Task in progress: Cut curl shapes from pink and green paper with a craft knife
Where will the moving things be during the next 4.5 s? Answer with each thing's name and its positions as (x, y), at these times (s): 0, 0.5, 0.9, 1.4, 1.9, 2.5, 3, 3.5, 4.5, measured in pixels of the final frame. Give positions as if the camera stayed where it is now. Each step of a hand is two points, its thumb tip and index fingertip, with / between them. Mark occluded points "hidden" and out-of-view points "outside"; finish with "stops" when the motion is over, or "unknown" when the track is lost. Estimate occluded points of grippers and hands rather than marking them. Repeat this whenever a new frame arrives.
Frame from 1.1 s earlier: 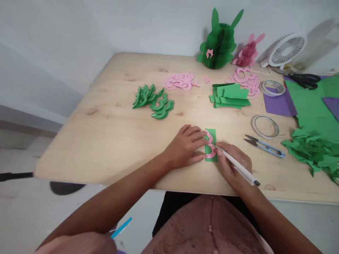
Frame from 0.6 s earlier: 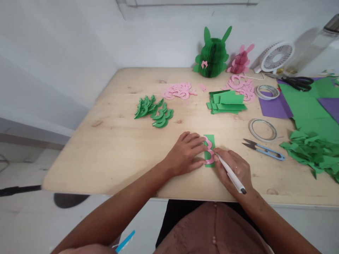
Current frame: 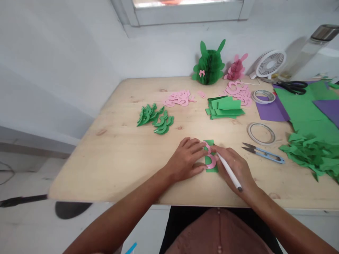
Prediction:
white pen-shaped craft knife: (228, 169) (221, 173) (220, 173) (220, 172) (221, 173) stops
left hand: (206, 166)/(209, 155) (206, 166)/(210, 154) (206, 166)/(209, 153) (203, 165)/(208, 154) (201, 165)/(208, 154) (198, 163)/(203, 153) (198, 164)/(203, 152) (198, 161)/(200, 152) (200, 167)/(207, 153)

